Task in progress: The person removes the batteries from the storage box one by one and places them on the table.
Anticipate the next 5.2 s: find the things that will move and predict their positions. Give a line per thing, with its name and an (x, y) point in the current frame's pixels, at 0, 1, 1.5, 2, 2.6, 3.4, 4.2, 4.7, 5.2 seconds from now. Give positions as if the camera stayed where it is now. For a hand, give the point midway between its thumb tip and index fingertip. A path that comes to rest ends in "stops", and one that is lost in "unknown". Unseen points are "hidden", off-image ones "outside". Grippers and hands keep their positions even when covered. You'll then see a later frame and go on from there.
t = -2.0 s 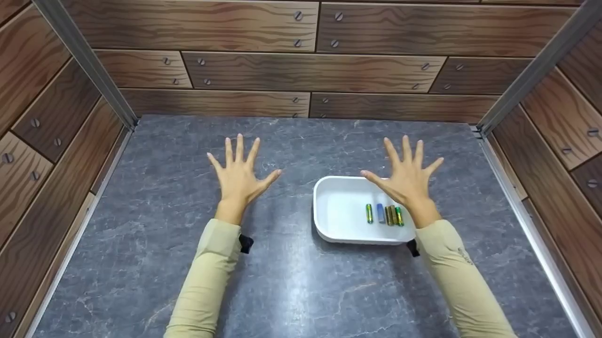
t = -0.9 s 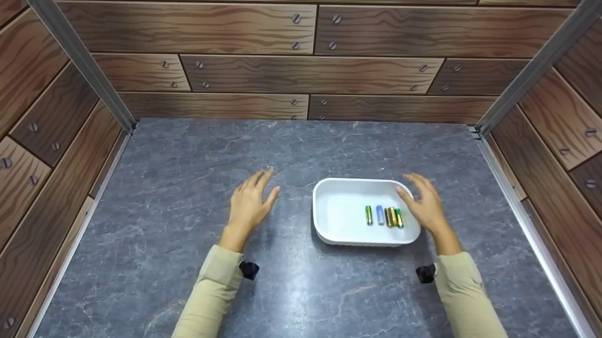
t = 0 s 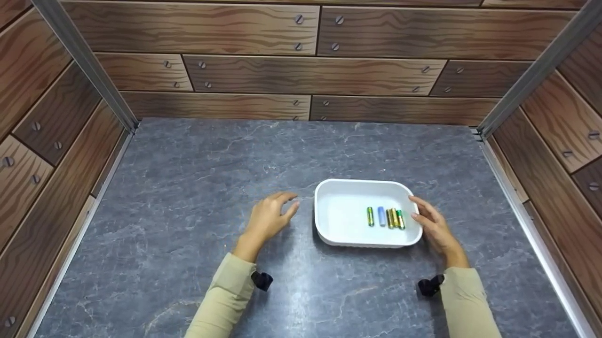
green battery: (371, 217) (371, 217) (371, 217) (371, 217) (362, 216) (364, 214) (356, 208) (340, 208) (316, 204)
left hand: (307, 203) (349, 216) (362, 220) (369, 220) (369, 221) (371, 219) (363, 213) (349, 213) (326, 210)

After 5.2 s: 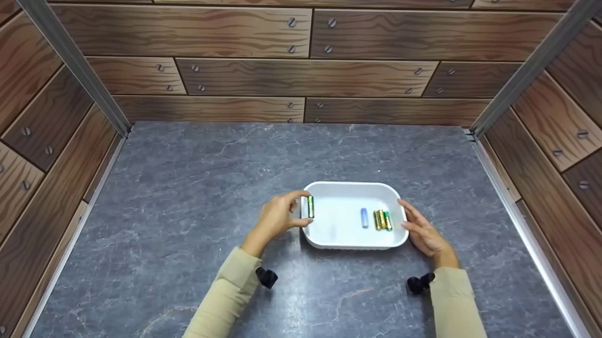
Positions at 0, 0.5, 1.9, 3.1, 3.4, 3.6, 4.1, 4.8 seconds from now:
green battery: (310, 207) (297, 210) (281, 216) stops
left hand: (321, 212) (308, 215) (291, 220) (293, 212) (302, 211) (312, 212) (343, 220) (361, 222)

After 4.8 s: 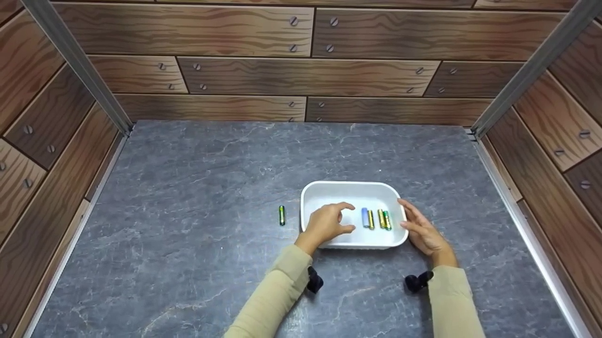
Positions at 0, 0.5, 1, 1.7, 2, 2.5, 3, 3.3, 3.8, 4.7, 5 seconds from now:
blue battery: (365, 217) (365, 217) (365, 217) (363, 217) (363, 215) (352, 214) (340, 210) (328, 207) (310, 206) (286, 212) (278, 212)
left hand: (362, 221) (369, 219) (371, 220) (371, 222) (371, 219) (361, 218) (349, 215) (338, 212) (321, 211) (297, 216) (290, 216)

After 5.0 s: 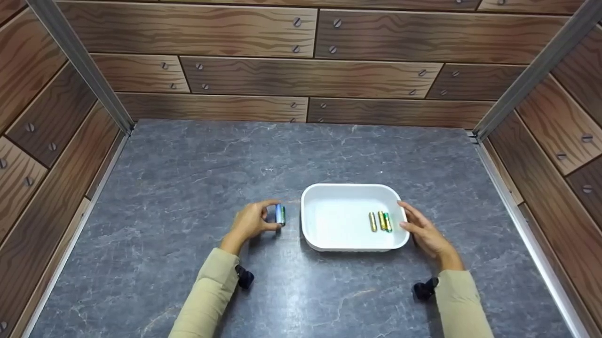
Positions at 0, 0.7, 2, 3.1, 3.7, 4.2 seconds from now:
left hand: (291, 217) (285, 219) (310, 208) (363, 223) (378, 224) (378, 221)

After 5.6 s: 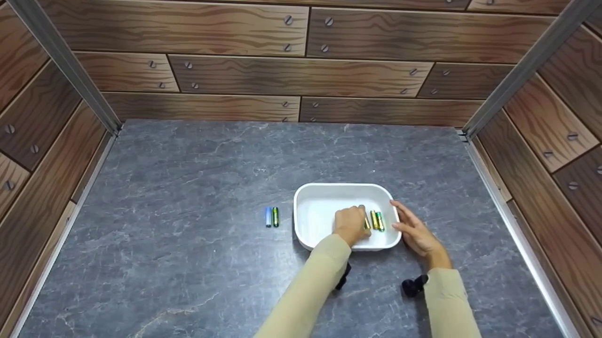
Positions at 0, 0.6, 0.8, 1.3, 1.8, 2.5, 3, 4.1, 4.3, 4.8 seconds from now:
gold and black battery: (366, 221) (366, 217) (362, 214) (354, 214) (341, 209) (324, 207) (307, 203) (276, 208) (274, 212) (265, 216)
left hand: (371, 228) (372, 224) (370, 219) (361, 218) (349, 215) (333, 212) (317, 208) (289, 212) (284, 216) (277, 221)

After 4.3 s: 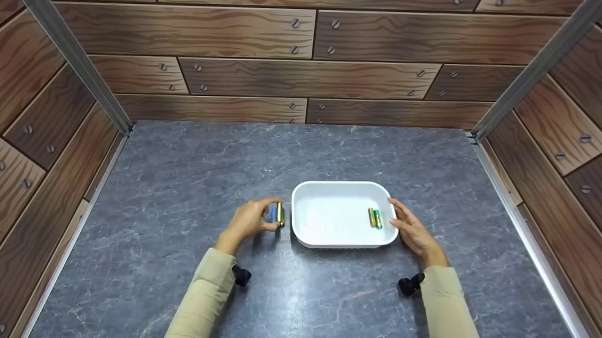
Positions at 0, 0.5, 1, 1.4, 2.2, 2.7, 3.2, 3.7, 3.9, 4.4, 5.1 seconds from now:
gold and black battery: (279, 212) (271, 216) (266, 217) (266, 217) hidden hidden (263, 217) stops
left hand: (290, 216) (283, 221) (277, 221) (277, 221) (289, 210) (311, 209) (333, 211) (354, 214) (359, 216) (369, 218) (377, 222)

